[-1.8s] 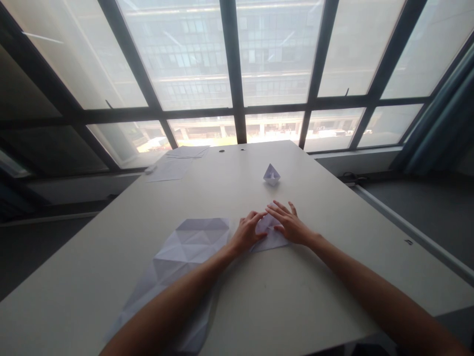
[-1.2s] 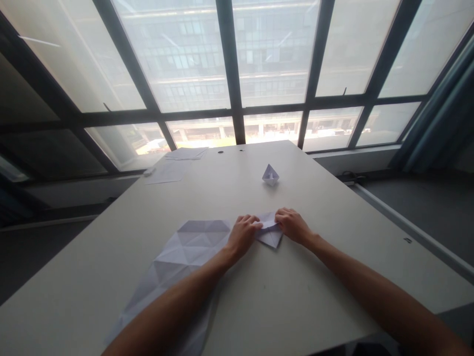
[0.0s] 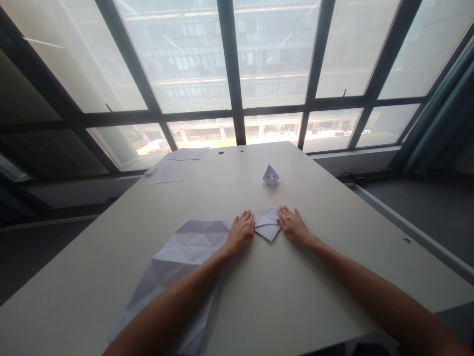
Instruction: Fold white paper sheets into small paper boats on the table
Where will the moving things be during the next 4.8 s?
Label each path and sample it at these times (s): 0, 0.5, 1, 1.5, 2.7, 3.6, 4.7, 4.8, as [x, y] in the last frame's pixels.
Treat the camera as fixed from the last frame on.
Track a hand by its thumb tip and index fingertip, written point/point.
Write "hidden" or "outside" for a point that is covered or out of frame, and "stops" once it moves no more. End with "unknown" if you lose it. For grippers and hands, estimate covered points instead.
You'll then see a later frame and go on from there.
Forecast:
partly folded white paper: [267, 224] [268, 225] [269, 226] [266, 209] [266, 217] stops
left hand: [255, 223]/[255, 214] [255, 225]/[255, 213] [256, 224]/[254, 218] [246, 213]/[252, 213] [270, 240]/[270, 218] [260, 227]/[248, 213] [268, 233]/[268, 217] [268, 233]/[267, 217]
right hand: [278, 220]/[276, 211] [278, 221]/[278, 215] [281, 219]/[282, 217] [285, 210]/[281, 214] [262, 233]/[263, 217] [282, 221]/[283, 209] [271, 229]/[265, 214] [268, 232]/[265, 216]

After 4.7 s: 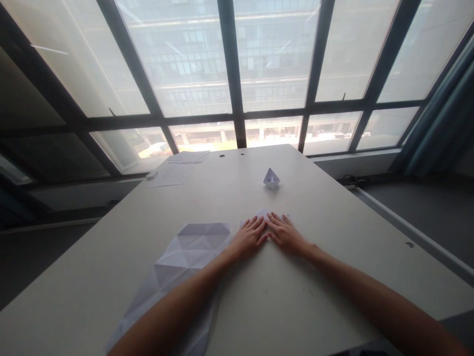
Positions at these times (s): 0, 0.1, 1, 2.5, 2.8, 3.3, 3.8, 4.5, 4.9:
partly folded white paper: [265, 218] [265, 218] [266, 218] [263, 218] [265, 214] [272, 215] [265, 222] [265, 232] [265, 229]
left hand: [268, 237]/[268, 221] [268, 236]/[268, 220] [268, 236]/[267, 221] [258, 227]/[259, 224] [252, 224]/[257, 218] [260, 225]/[265, 213] [255, 218]/[256, 208] [255, 215]/[257, 208] [251, 214]/[254, 207]
right hand: [271, 232]/[266, 217] [269, 235]/[265, 219] [269, 234]/[268, 219] [272, 232]/[265, 222] [274, 220]/[280, 201] [272, 220]/[274, 228] [280, 221]/[270, 210] [281, 228]/[269, 226] [282, 225]/[270, 220]

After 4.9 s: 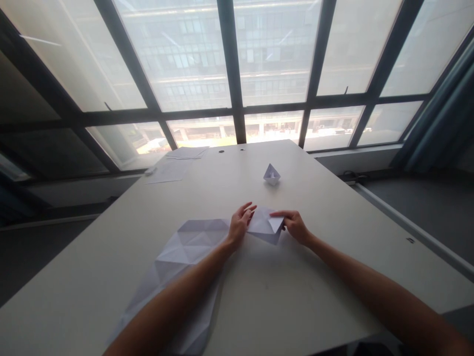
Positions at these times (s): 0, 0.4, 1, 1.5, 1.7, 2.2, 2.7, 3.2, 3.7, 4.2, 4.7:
partly folded white paper: [266, 224] [270, 220] [269, 229] [268, 231] [267, 229] [266, 229] [267, 228] [269, 227] [269, 224] [268, 217] [273, 210]
left hand: [252, 210]/[254, 202] [261, 224]/[268, 210] [261, 233]/[271, 214] [269, 244]/[269, 227] [268, 243]/[266, 236] [268, 238]/[267, 241] [268, 238]/[268, 235] [269, 244]/[274, 237] [267, 234]/[275, 231] [264, 224]/[266, 210] [260, 218]/[259, 203]
right hand: [283, 221]/[271, 216] [283, 216]/[273, 210] [272, 223]/[265, 223] [270, 233]/[268, 230] [269, 235]/[265, 233] [266, 239]/[267, 233] [267, 230]/[265, 223] [277, 222]/[271, 220] [274, 239]/[269, 230] [279, 219]/[275, 220] [285, 205]/[284, 207]

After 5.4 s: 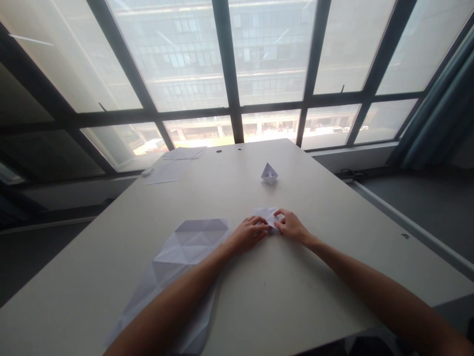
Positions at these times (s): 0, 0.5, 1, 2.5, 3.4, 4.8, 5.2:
left hand: [266, 234]/[273, 230] [266, 235]/[272, 233] [267, 235]/[272, 235] [262, 233]/[271, 223] [269, 239]/[273, 219] [262, 225]/[263, 214] [261, 222]/[257, 210]
right hand: [275, 224]/[273, 218] [277, 225]/[265, 224] [274, 226]/[267, 226] [273, 232]/[270, 226] [269, 230]/[266, 214] [269, 231]/[260, 224] [268, 231]/[261, 230]

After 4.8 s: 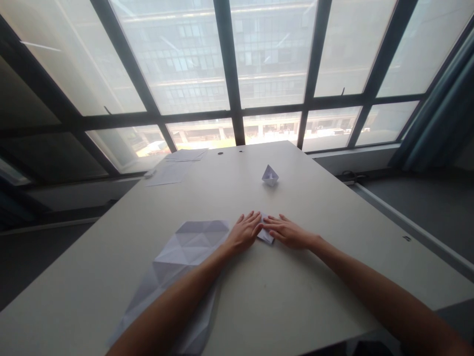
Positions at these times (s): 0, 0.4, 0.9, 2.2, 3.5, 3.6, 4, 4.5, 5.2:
left hand: [262, 227]/[263, 216] [262, 224]/[257, 211] [259, 227]/[261, 215] [265, 236]/[269, 220] [266, 237]/[272, 234] [265, 236]/[271, 234] [264, 234]/[269, 234] [260, 225]/[262, 227] [260, 224]/[266, 219]
right hand: [270, 233]/[260, 226] [269, 233]/[262, 232] [269, 238]/[261, 228] [271, 230]/[270, 210] [276, 240]/[267, 226] [276, 240]/[267, 226] [277, 240]/[268, 226] [276, 224]/[273, 225] [275, 219]/[274, 218]

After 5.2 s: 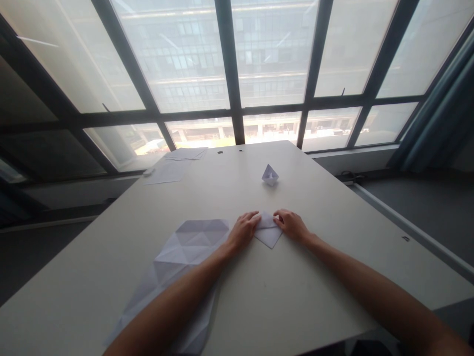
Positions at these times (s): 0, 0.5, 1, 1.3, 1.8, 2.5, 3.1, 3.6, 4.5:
partly folded white paper: [269, 229] [267, 229] [267, 229] [268, 228] [270, 229] [270, 227] [267, 218] stops
left hand: [260, 224]/[265, 219] [268, 238]/[271, 218] [264, 235]/[259, 215] [264, 235]/[259, 215] [265, 236]/[265, 217] [261, 222]/[262, 208] [260, 219]/[259, 208] [265, 226]/[260, 207] [260, 217]/[258, 225]
right hand: [275, 219]/[274, 217] [266, 232]/[264, 215] [272, 230]/[274, 213] [285, 211]/[283, 206] [276, 225]/[275, 218] [274, 216]/[275, 218] [276, 214]/[273, 208] [274, 216]/[273, 208] [276, 213]/[278, 213]

